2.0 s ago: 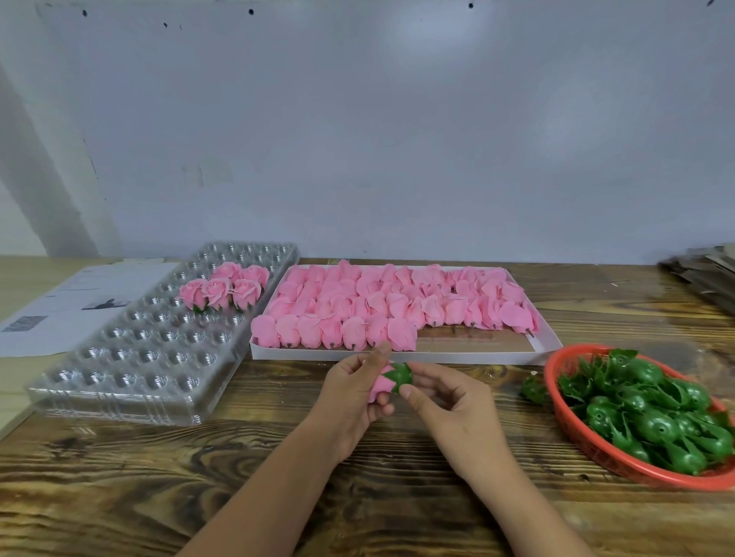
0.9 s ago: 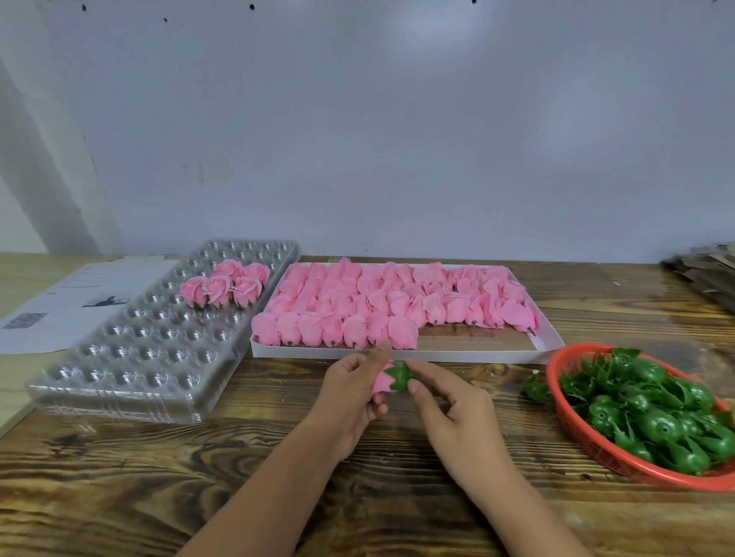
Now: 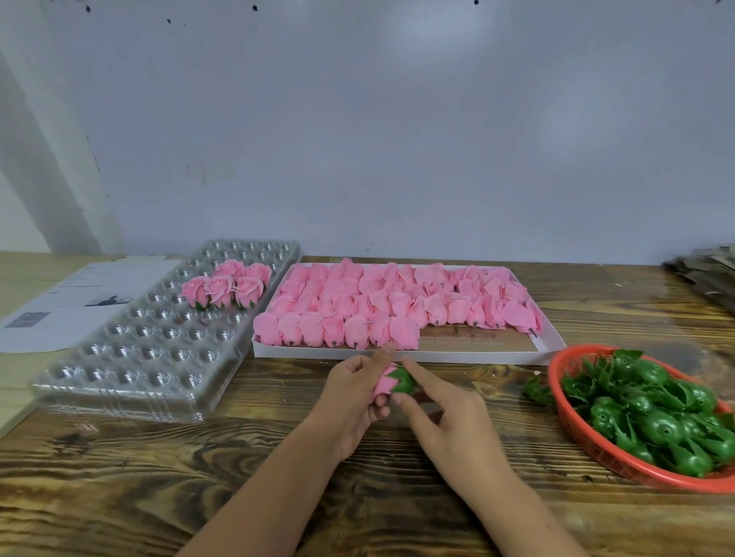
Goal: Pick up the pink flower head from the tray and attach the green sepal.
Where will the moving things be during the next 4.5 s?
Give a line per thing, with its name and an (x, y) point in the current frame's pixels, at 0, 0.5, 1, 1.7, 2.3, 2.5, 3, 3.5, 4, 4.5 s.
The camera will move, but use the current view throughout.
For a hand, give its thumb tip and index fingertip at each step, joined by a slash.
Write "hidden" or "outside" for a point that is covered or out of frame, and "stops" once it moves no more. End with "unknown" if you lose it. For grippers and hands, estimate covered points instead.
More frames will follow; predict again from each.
pink rose head: (384, 384) (382, 382) (384, 386) (394, 369) (398, 369) (401, 368) (390, 366) (392, 371) (398, 370) (407, 367)
left hand: (395, 346)/(398, 369) (394, 344)/(398, 364) (398, 346)/(396, 365) (396, 355)/(408, 356) (402, 355)/(412, 355) (405, 354)/(406, 343) (434, 385)/(433, 361) (430, 384)/(428, 378) (436, 383)/(424, 352) (428, 376)/(430, 365)
right hand: (395, 399)/(400, 353) (395, 397)/(394, 354) (400, 395)/(401, 371) (421, 378)/(419, 367) (420, 384)/(412, 369) (422, 387)/(409, 379) (399, 394)/(388, 400) (390, 407)/(381, 387) (394, 400)/(391, 368) (389, 400)/(389, 382)

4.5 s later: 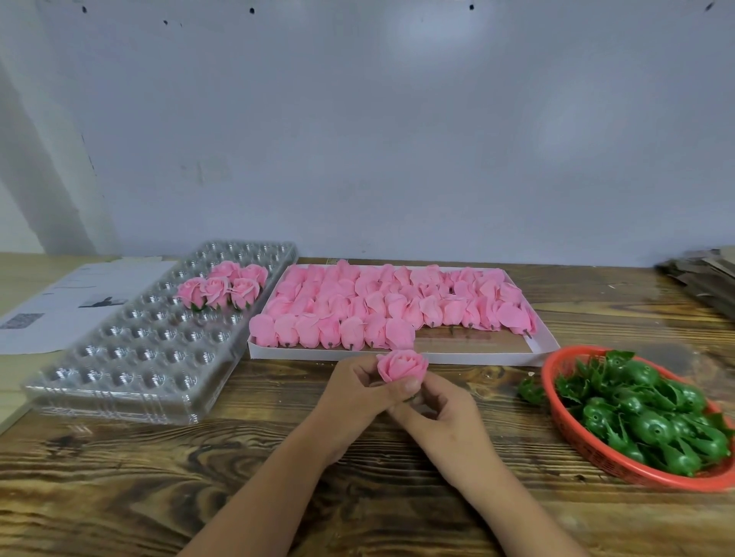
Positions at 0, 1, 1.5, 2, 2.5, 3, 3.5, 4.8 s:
pink rose head: (402, 368) (406, 378) (404, 382) (399, 382) (401, 378) (396, 386) (403, 379) (322, 315)
left hand: (423, 376)/(425, 366) (441, 412)/(424, 342) (420, 374)/(423, 364) (424, 378)/(423, 362) (430, 392)/(413, 333) (431, 396)/(431, 372) (442, 401)/(430, 347) (342, 336)/(315, 290)
right hand: (385, 401)/(384, 383) (397, 402)/(396, 377) (386, 404)/(387, 384) (385, 409)/(388, 395) (392, 407)/(392, 393) (395, 411)/(390, 380) (399, 407)/(404, 383) (388, 403)/(410, 365)

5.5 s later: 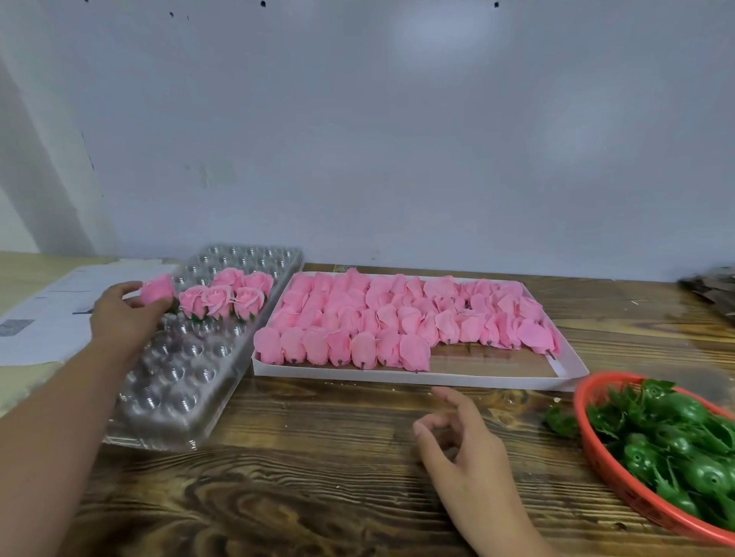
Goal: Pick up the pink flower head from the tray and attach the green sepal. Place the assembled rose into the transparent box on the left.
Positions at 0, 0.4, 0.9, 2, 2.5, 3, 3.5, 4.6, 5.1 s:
pink rose head: (157, 291) (163, 291) (151, 305) (154, 313) (152, 311) (149, 318) stops
left hand: (172, 301)/(142, 283) (177, 301)/(139, 274) (165, 315)/(123, 293) (167, 325)/(126, 305) (166, 322)/(114, 296) (341, 372)/(333, 395) (342, 379)/(317, 416) (365, 390)/(351, 416) (355, 385)/(344, 411)
right hand: (415, 432)/(426, 399) (416, 432)/(426, 398) (422, 429)/(429, 395) (428, 435)/(429, 395) (428, 431)/(427, 391) (460, 397)/(455, 390) (637, 436)/(635, 444) (640, 434)/(621, 444) (604, 369)/(608, 391)

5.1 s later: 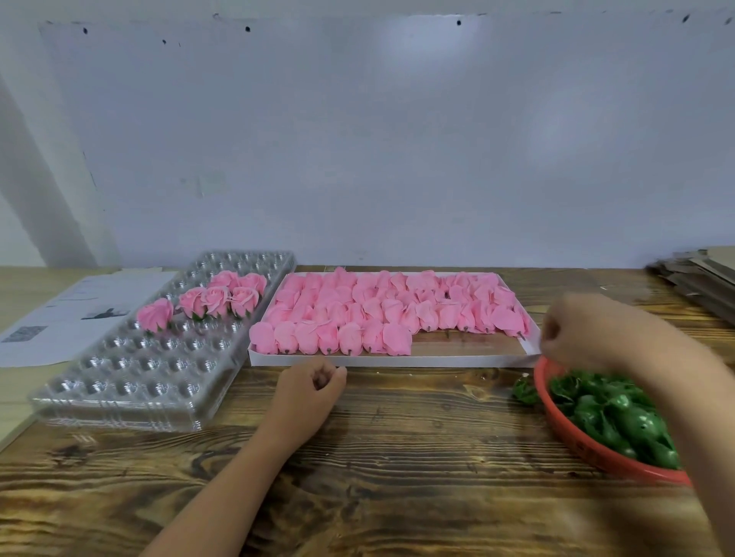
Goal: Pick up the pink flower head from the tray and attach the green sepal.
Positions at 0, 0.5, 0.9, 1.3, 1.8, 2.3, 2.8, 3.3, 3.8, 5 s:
pink rose head: (396, 339) (396, 339) (391, 337) (394, 334) (407, 326) (376, 358) (369, 358) (367, 363) stops
left hand: (341, 369)/(333, 392) (341, 369)/(331, 393) (338, 365)/(333, 388) (337, 364)/(332, 388) (352, 359)/(348, 370) (417, 359)/(420, 352) (406, 351)/(392, 338) (394, 342)/(391, 326) (409, 363)/(395, 331) (405, 351)/(412, 360)
right hand: (553, 340)/(557, 358) (396, 335)/(412, 340) (385, 345)/(403, 337) (389, 339)/(409, 334) (403, 334)/(412, 335) (379, 391)/(377, 369) (372, 391)/(380, 371) (382, 386)/(380, 360) (375, 385)/(367, 364) (368, 401)/(363, 369)

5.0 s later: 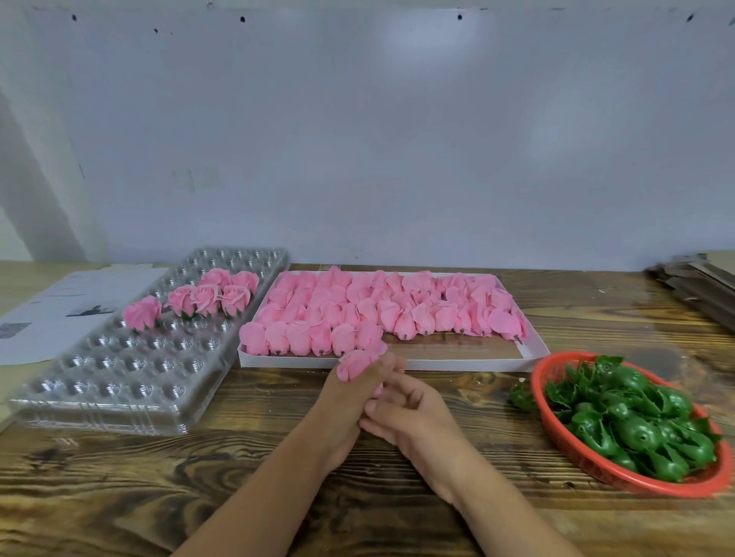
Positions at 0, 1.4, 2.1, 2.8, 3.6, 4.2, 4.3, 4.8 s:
pink rose head: (361, 369) (363, 383) (365, 382) (361, 382) (362, 385) (359, 383) (359, 383) (350, 379)
green plastic sepal: (521, 396) (521, 396) (521, 396) (521, 396) (482, 403) (455, 408) (452, 407) (416, 400)
left hand: (399, 355)/(406, 364) (391, 346)/(404, 370) (390, 346)/(404, 369) (374, 343)/(389, 349) (376, 347)/(391, 354) (368, 341)/(385, 352) (367, 340)/(384, 352) (351, 337)/(357, 344)
right hand: (359, 406)/(355, 373) (360, 405)/(356, 386) (360, 401)/(356, 397) (435, 394)/(445, 365) (471, 399)/(457, 375) (426, 413)/(451, 366) (429, 416)/(442, 372) (388, 412)/(396, 383)

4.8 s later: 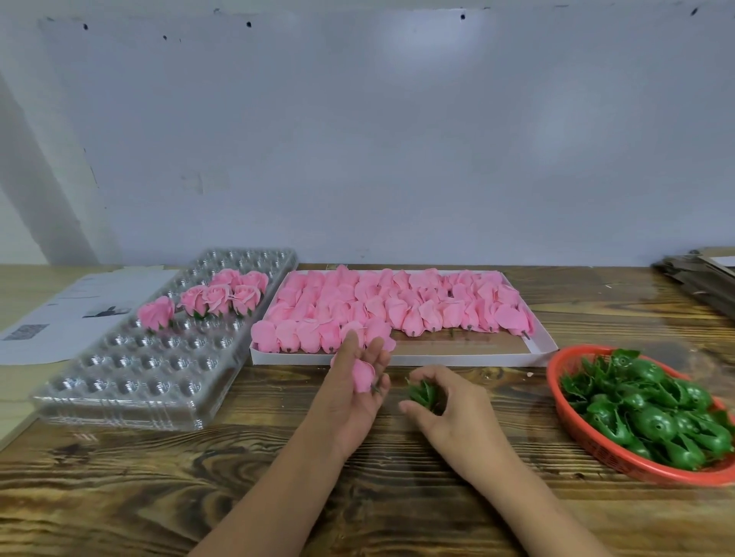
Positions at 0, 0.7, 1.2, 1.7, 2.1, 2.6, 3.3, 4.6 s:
pink rose head: (361, 374) (366, 375) (364, 374) (368, 373) (365, 373) (370, 375) (373, 374) (382, 376)
green plastic sepal: (426, 394) (383, 388) (381, 382) (384, 378) (379, 382) (381, 380) (385, 379) (392, 386)
left hand: (361, 334)/(366, 341) (362, 331)/(386, 338) (357, 330)/(377, 335) (354, 330)/(386, 336) (346, 331)/(373, 342) (355, 333)/(389, 342) (356, 331)/(384, 336) (370, 336)/(403, 352)
right hand: (398, 406)/(406, 378) (374, 406)/(375, 365) (379, 401)/(379, 370) (384, 398)/(387, 370) (382, 400)/(380, 368) (389, 394)/(387, 374) (391, 393)/(385, 388) (404, 395)/(397, 398)

